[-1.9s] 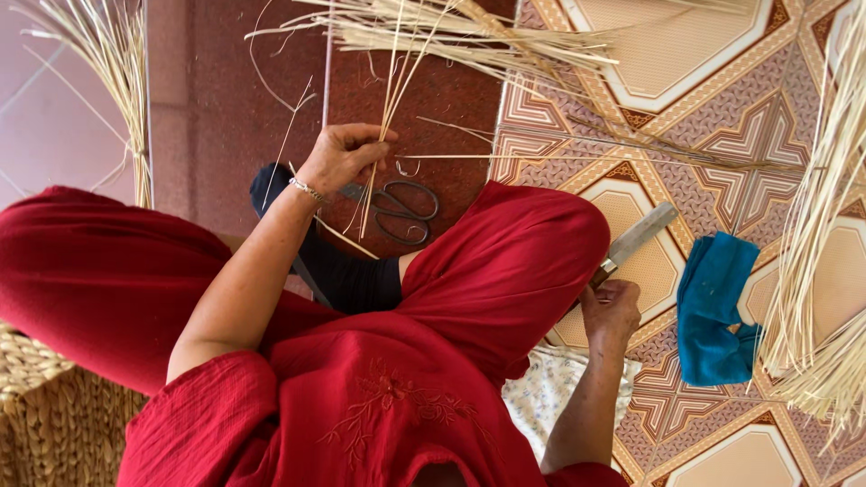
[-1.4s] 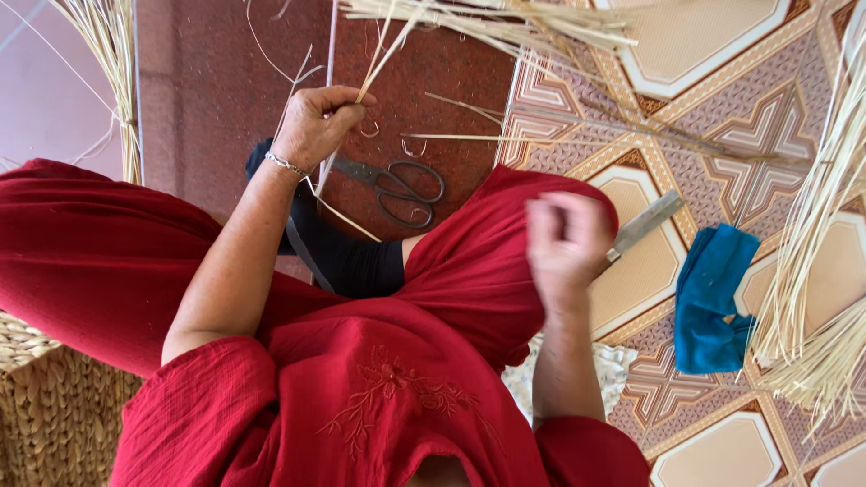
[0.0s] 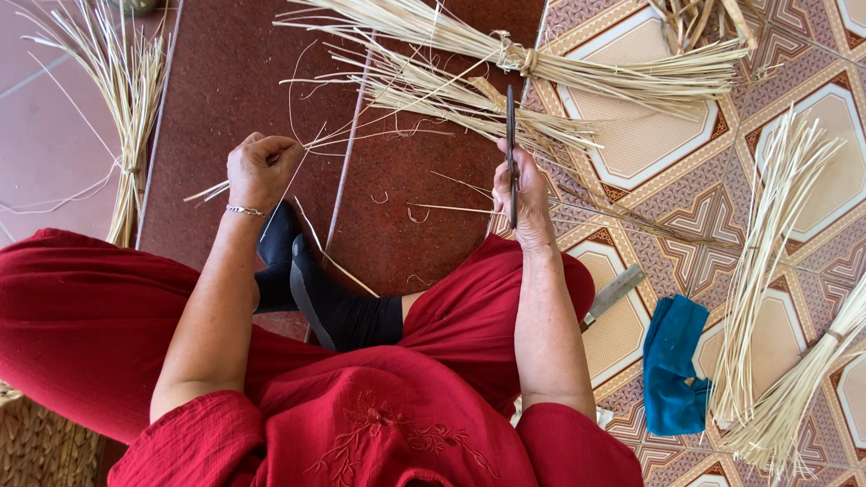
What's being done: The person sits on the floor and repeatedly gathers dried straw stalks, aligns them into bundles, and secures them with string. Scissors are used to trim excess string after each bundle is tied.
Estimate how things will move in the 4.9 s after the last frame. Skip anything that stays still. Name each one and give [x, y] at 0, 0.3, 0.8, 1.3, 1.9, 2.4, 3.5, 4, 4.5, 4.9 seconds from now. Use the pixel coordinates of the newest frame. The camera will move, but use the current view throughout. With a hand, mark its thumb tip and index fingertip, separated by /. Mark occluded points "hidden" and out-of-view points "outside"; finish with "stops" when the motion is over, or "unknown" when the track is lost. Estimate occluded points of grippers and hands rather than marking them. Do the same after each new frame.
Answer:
black metal scissors: [511, 162] [509, 164] [523, 145] [519, 162] [424, 215] [450, 215] stops
few thin straw stalks: [306, 147] [308, 144] [294, 153] [292, 149] [294, 149] [346, 183] [277, 209] [284, 198] [290, 187] [383, 104]
left hand: [299, 151]/[293, 146] [304, 146]/[299, 141] [297, 156]/[293, 152] [294, 149]/[291, 149] [306, 148]/[303, 148] [339, 188]/[338, 178] [264, 223]/[261, 217] unknown
right hand: [500, 178]/[502, 144] [524, 152]/[488, 152] [537, 130]/[503, 133] [500, 159]/[498, 159] [420, 219]/[423, 195] [486, 130]/[470, 135] [834, 225]/[826, 229] [719, 235]/[729, 223] [687, 178]/[693, 175] [622, 138]/[620, 131]

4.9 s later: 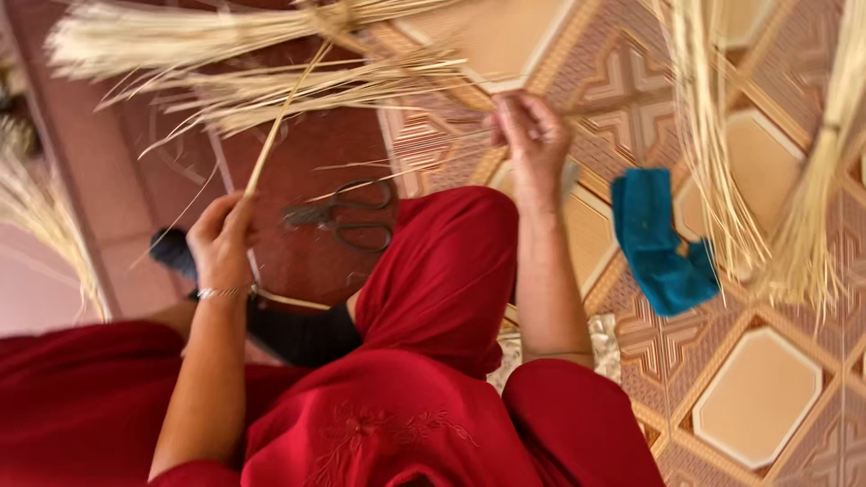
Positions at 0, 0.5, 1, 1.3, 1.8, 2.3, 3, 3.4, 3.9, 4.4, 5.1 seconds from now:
few thin straw stalks: [268, 146] [343, 157] [388, 158] [398, 163] [414, 162] [418, 170] [555, 166] [567, 156] [604, 171] [575, 162] [388, 128]
single thin straw stalk: [258, 232] [258, 232] [258, 232] [258, 232] [258, 232] [258, 232] [258, 232] [258, 232] [319, 211] [320, 204] [169, 269]
left hand: [247, 204]/[251, 201] [322, 235]/[329, 230] [337, 216]/[345, 213] [317, 219]/[328, 215] [318, 215]/[325, 215] [348, 213]/[351, 214] [372, 243]/[371, 208] [361, 251]/[369, 235] [383, 192]/[381, 177] [352, 196]/[352, 197] [322, 218]/[326, 216]
right hand: [503, 107]/[500, 99] [323, 210]/[315, 200] [369, 167]/[361, 165] [412, 141]/[409, 138] [423, 146]/[420, 145] [407, 156]/[412, 137] [553, 155]/[536, 144] [579, 146]/[563, 130] [616, 159]/[606, 139] [591, 149]/[574, 135] [358, 159]/[353, 151]

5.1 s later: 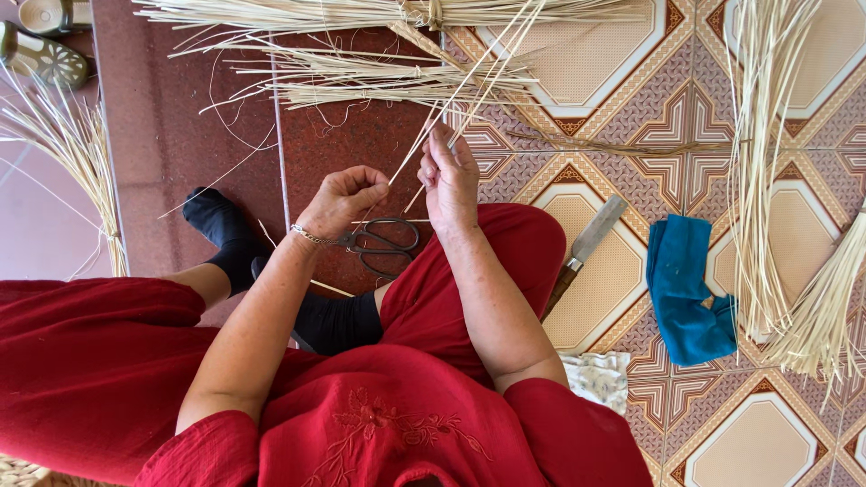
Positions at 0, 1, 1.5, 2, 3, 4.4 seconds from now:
few thin straw stalks: [471, 108] [576, 126] [586, 148] [572, 141] [592, 133] [494, 120]
small bunch of pale straw stalks: hidden [396, 97] [415, 112] [435, 150] [393, 107] [487, 122]
left hand: [383, 189]/[386, 188] [361, 167]/[362, 167] [360, 123]/[365, 102] [391, 159]/[385, 152] [334, 145]/[340, 152] [375, 122]/[413, 127]
right hand: [437, 133]/[431, 126] [523, 131]/[520, 129] [564, 144]/[557, 136] [575, 134]/[557, 124] [583, 128]/[565, 122] [471, 133]/[464, 117]

